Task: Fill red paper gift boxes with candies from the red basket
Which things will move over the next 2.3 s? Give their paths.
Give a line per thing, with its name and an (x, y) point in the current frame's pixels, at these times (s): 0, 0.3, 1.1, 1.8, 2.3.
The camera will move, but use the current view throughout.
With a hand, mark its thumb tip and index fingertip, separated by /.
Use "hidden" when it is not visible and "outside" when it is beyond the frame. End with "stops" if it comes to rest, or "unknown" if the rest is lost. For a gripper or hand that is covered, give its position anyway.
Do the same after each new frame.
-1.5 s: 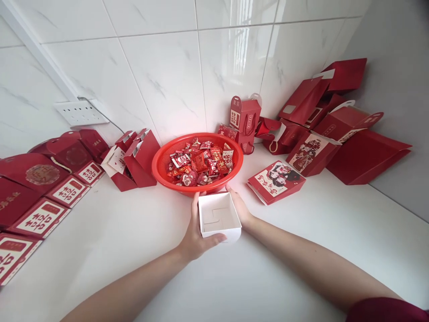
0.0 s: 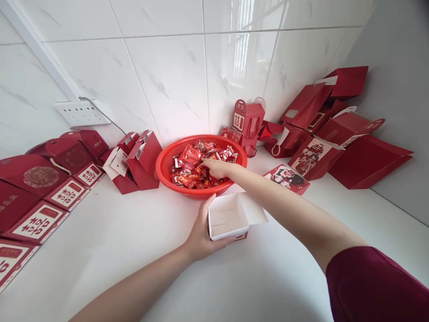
red paper gift box with white interior: (228, 217) (228, 216) (221, 213) (219, 222) (221, 219)
dark red candy packet with cream emblem: hidden hidden hidden (213, 175) (229, 225)
left hand: (232, 240)/(214, 195) (233, 239)/(214, 194) (225, 237)/(214, 193) (219, 243)/(206, 197) (222, 242)/(212, 197)
right hand: (214, 173)/(200, 165) (216, 180)/(207, 163) (213, 188)/(200, 184) (211, 166)/(212, 169) (219, 183)/(217, 189)

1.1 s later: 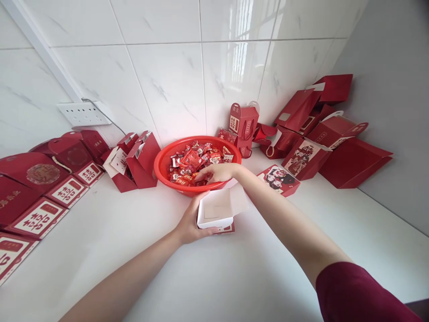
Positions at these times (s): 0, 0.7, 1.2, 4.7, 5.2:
red paper gift box with white interior: (216, 210) (214, 219) (216, 216) (219, 214) (219, 214)
dark red candy packet with cream emblem: hidden (207, 173) (219, 216) stops
right hand: (209, 187)/(196, 183) (207, 165)/(208, 168) (212, 181)/(212, 187) (223, 153)/(217, 152) (219, 159)/(220, 164)

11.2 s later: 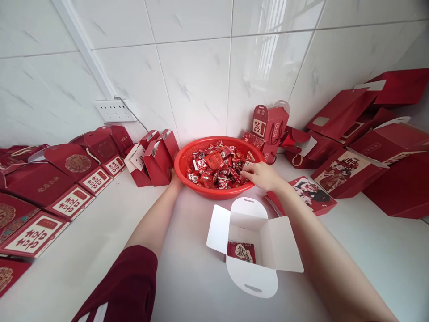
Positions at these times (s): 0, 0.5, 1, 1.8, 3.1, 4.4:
right hand: (243, 172)/(248, 181) (243, 171)/(244, 179) (244, 170)/(244, 178) (246, 168)/(245, 178) (246, 168)/(245, 178) (223, 147)/(225, 146)

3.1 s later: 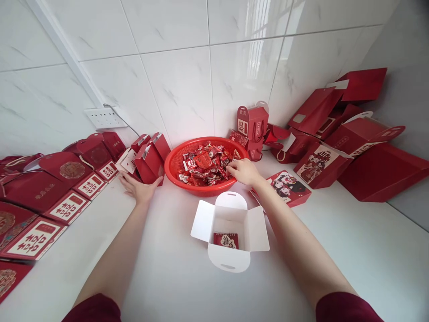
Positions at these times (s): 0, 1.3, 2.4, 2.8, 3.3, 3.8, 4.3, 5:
red and white candy packet: hidden hidden (225, 211) (240, 238) stops
bright red candy packet: hidden hidden hidden hidden hidden hidden (200, 170) (217, 244)
left hand: (162, 178)/(121, 172) (183, 191)/(183, 179) (178, 190)/(184, 178) (182, 160)/(187, 155) (199, 165)/(204, 168) (201, 167)/(206, 162) (204, 170)/(206, 166) (214, 206)/(220, 185)
right hand: (230, 166)/(230, 175) (211, 147)/(213, 146) (225, 198)/(217, 186) (241, 196)/(237, 198) (232, 185)/(229, 178) (232, 188)/(228, 181) (232, 188)/(230, 184) (238, 180)/(230, 177)

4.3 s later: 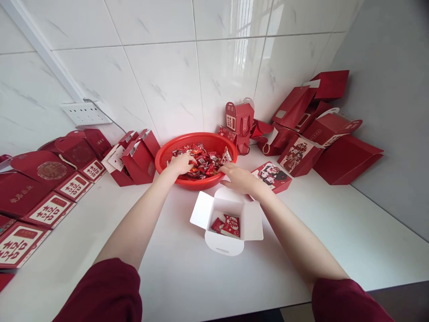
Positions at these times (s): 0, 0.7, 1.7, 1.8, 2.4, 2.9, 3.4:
red paper gift box with white interior: (227, 220) (227, 220) (214, 215) (210, 211) (212, 219) (211, 223) (206, 228)
bright red candy packet: (192, 165) (210, 224) (210, 224) (210, 224) hidden hidden hidden
left hand: (195, 165)/(197, 162) (206, 195)/(211, 176) (205, 226)/(212, 204) (200, 224)/(200, 196) (199, 220)/(207, 216) (200, 220)/(203, 198) (224, 256)/(218, 215)
right hand: (222, 180)/(220, 177) (228, 172)/(220, 169) (235, 247)/(227, 214) (231, 245)/(224, 208) (222, 228)/(220, 217) (223, 227)/(225, 195) (217, 242)/(207, 218)

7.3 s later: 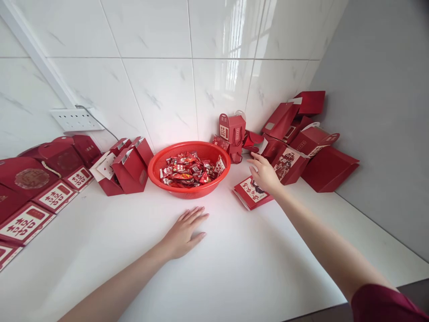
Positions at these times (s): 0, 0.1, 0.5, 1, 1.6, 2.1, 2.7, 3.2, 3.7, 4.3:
red gift box with cord handle: (232, 129) (232, 129) (230, 131) (239, 228) (192, 238) (200, 238) (206, 233) (210, 232) (210, 242) (205, 233)
left hand: (204, 233)/(210, 214) (204, 233)/(210, 215) (204, 236)/(209, 217) (177, 227)/(189, 224) (182, 235)/(194, 220) (202, 262)/(205, 211) (199, 259)/(202, 219) (204, 257)/(214, 243) (204, 268)/(202, 235) (202, 260)/(199, 208)
right hand: (251, 165)/(246, 160) (246, 150)/(241, 145) (224, 128)/(222, 129) (231, 187)/(223, 175) (204, 245)/(203, 248) (202, 228)/(205, 232) (229, 229)/(218, 230) (227, 229)/(226, 237) (230, 239)/(229, 249) (225, 234)/(197, 207)

